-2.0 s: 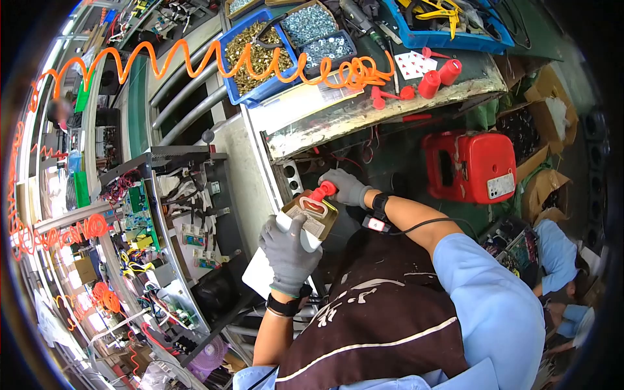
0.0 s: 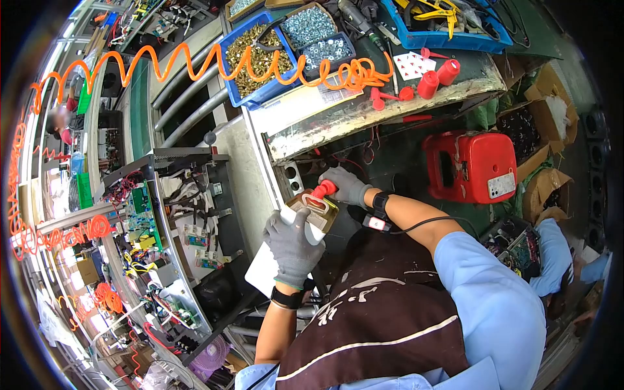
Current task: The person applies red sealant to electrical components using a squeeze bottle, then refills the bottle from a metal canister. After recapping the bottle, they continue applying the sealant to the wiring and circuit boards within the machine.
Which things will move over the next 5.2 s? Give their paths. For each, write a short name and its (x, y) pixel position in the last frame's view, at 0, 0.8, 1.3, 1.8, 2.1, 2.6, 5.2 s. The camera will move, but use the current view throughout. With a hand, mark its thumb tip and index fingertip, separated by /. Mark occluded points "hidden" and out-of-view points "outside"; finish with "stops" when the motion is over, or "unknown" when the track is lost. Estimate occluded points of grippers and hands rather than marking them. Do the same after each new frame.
rectangular metal canister: (292, 244) (286, 250) (278, 255) (259, 270) (256, 275) (256, 276) (223, 292)
red squeeze bottle: (331, 186) (321, 185) (304, 183) (274, 188) (272, 189) (274, 191) (316, 121)
left hand: (317, 239)/(304, 208) (312, 242)/(295, 215) (300, 251)/(277, 226) (283, 263)/(250, 251) (279, 264)/(246, 254) (277, 262)/(244, 253) (246, 296)/(214, 302)
right hand: (328, 193)/(321, 182) (323, 190)/(312, 182) (311, 187)/(295, 180) (284, 190)/(266, 189) (283, 191)/(263, 191) (283, 196)/(264, 190) (380, 109)/(382, 88)

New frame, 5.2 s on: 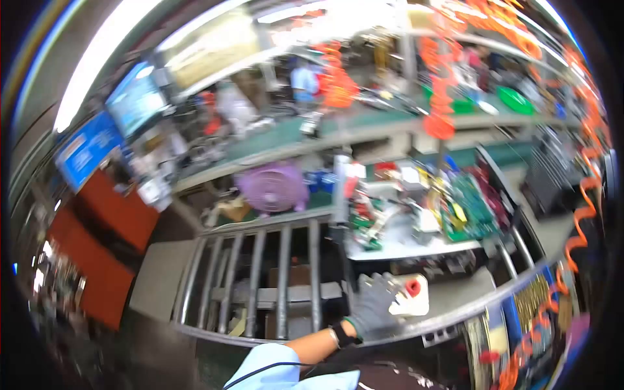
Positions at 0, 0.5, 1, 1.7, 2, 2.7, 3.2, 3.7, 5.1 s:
rectangular metal canister: (408, 296) (404, 308) (408, 306) (406, 296) (407, 297) (406, 299) (408, 295) (401, 300) (401, 312)
red canister screw cap: hidden outside (470, 374) (412, 282) (415, 284) (413, 290) (420, 285) hidden (418, 288)
left hand: (402, 318)/(394, 281) (389, 312)/(400, 274) (394, 317)/(402, 284) (399, 317)/(394, 283) (402, 318)/(395, 284) (400, 317)/(396, 285) (398, 318)/(394, 286) (395, 316)/(397, 287) (402, 319)/(412, 289)
right hand: outside outside outside (416, 284)/(421, 277) (412, 286)/(417, 281) (414, 290)/(416, 281) (425, 282)/(418, 275) (409, 281)/(415, 285) (412, 305)/(423, 291)

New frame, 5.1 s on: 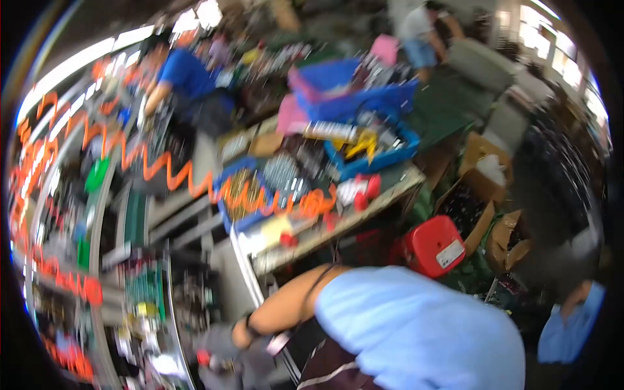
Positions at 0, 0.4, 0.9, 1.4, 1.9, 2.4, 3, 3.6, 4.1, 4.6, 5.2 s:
rectangular metal canister: (234, 365) (262, 341) (326, 313) hidden hidden hidden hidden hidden hidden hidden hidden
red canister screw cap: (203, 358) (241, 343) (304, 315) hidden hidden hidden hidden hidden hidden hidden hidden
red squeeze bottle: (289, 240) (289, 240) (289, 240) (289, 240) (289, 240) (295, 249) (323, 260) (334, 273) (333, 273) (337, 264) hidden
red pointed nozzle cap: (330, 221) (330, 221) (330, 221) (330, 221) (330, 221) (326, 225) (311, 235) (306, 244) (290, 247) (301, 252) hidden
left hand: (241, 362)/(210, 357) (275, 362)/(235, 349) (325, 316)/(308, 324) (288, 309)/(284, 311) (314, 296)/(309, 294) (299, 238)/(282, 237) (317, 251)/(306, 242) (319, 270)/(318, 264) (297, 272)/(302, 267) (313, 271)/(308, 258) (331, 317)/(327, 315)
right hand: (218, 363)/(206, 351) (389, 283)/(389, 280) (392, 292)/(392, 289) (400, 294)/(402, 289) (336, 234)/(340, 225) (320, 234)/(322, 228) (315, 242)/(306, 235) (308, 254)/(305, 251) (289, 257)/(287, 255) (299, 262)/(299, 258) (313, 270)/(317, 266)

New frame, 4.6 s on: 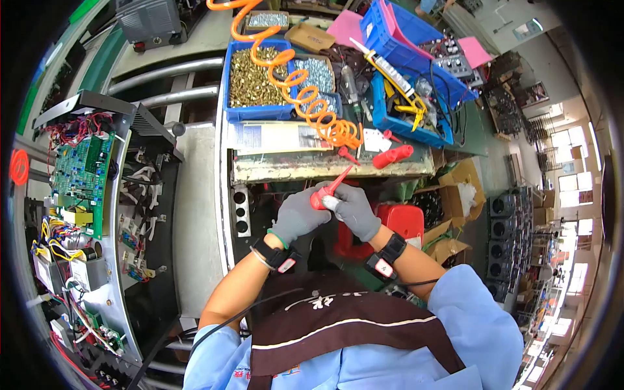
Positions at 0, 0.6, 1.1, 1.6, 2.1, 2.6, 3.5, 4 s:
red squeeze bottle: (385, 158) (385, 158) (385, 158) (385, 158) (387, 158) (384, 164) (328, 228) (324, 181)
red pointed nozzle cap: (347, 155) (347, 155) (347, 155) (368, 167) (409, 148) (402, 156) (356, 182) (349, 162)
left hand: (331, 217)/(325, 197) (289, 257)/(284, 252) (311, 214)/(310, 208) (348, 170)/(350, 162) (391, 165)/(386, 153) (390, 173)/(384, 157) (345, 245)/(354, 224) (340, 201)/(329, 162)
right hand: (323, 201)/(319, 193) (281, 192)/(285, 189) (316, 191)/(318, 187) (369, 173)/(373, 168) (416, 155)/(413, 151) (411, 160)/(409, 153) (356, 218)/(331, 190) (334, 179)/(331, 160)

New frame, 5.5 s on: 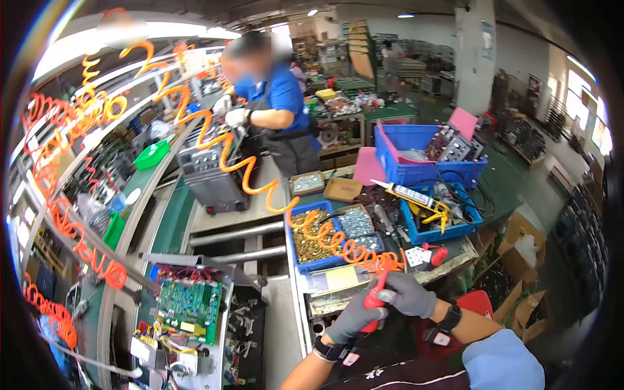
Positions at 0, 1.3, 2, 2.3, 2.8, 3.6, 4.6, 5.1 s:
red squeeze bottle: (371, 312) (384, 298) (347, 291) stops
red pointed nozzle cap: (377, 291) (397, 283) (353, 286) stops
red squeeze bottle: (439, 256) (439, 256) (439, 256) (439, 256) (439, 254) (419, 243) (399, 232) (402, 227)
red pointed nozzle cap: (429, 247) (429, 247) (429, 247) (429, 247) (438, 243) (426, 224) (404, 203) (405, 206)
left hand: (382, 316)/(386, 298) (394, 304)/(391, 299) (359, 287)/(350, 286) (355, 297)/(339, 295) (443, 264)/(433, 248) (424, 247)/(417, 236) (408, 234)/(412, 231) (409, 231)/(401, 221)
right hand: (379, 296)/(374, 288) (387, 296)/(388, 290) (440, 249)/(439, 242) (447, 247)/(444, 242) (445, 247)/(445, 244) (439, 225)/(436, 219) (408, 220)/(400, 213) (401, 218)/(402, 216)

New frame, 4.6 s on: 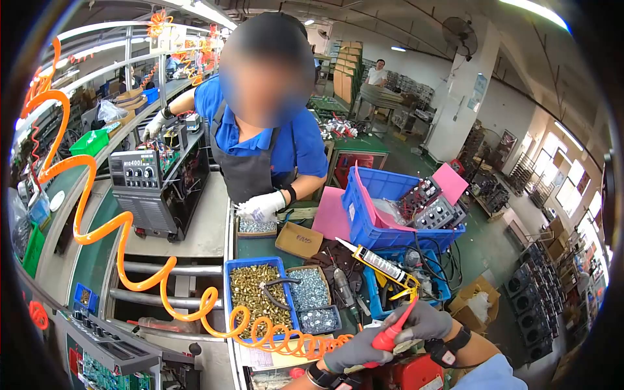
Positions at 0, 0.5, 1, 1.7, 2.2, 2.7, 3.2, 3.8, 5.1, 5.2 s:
red squeeze bottle: (379, 347) (379, 329) (387, 357) (414, 377) (398, 343) (393, 340) (395, 356) outside outside outside
red pointed nozzle cap: (398, 326) (393, 317) (413, 327) (441, 345) (429, 327) (417, 336) (416, 350) (365, 389) outside outside
left hand: (392, 355)/(394, 346) (388, 339)/(377, 321) (398, 361)/(404, 355) (413, 379)/(427, 378) (410, 348)/(403, 334) (405, 348)/(403, 320) (409, 355)/(404, 337) outside unknown
right hand: (397, 342)/(385, 325) (384, 328)/(382, 318) (410, 343)/(391, 329) (439, 358)/(414, 349) (420, 334)/(409, 323) (404, 345)/(401, 332) (404, 364)/(403, 349) outside outside outside

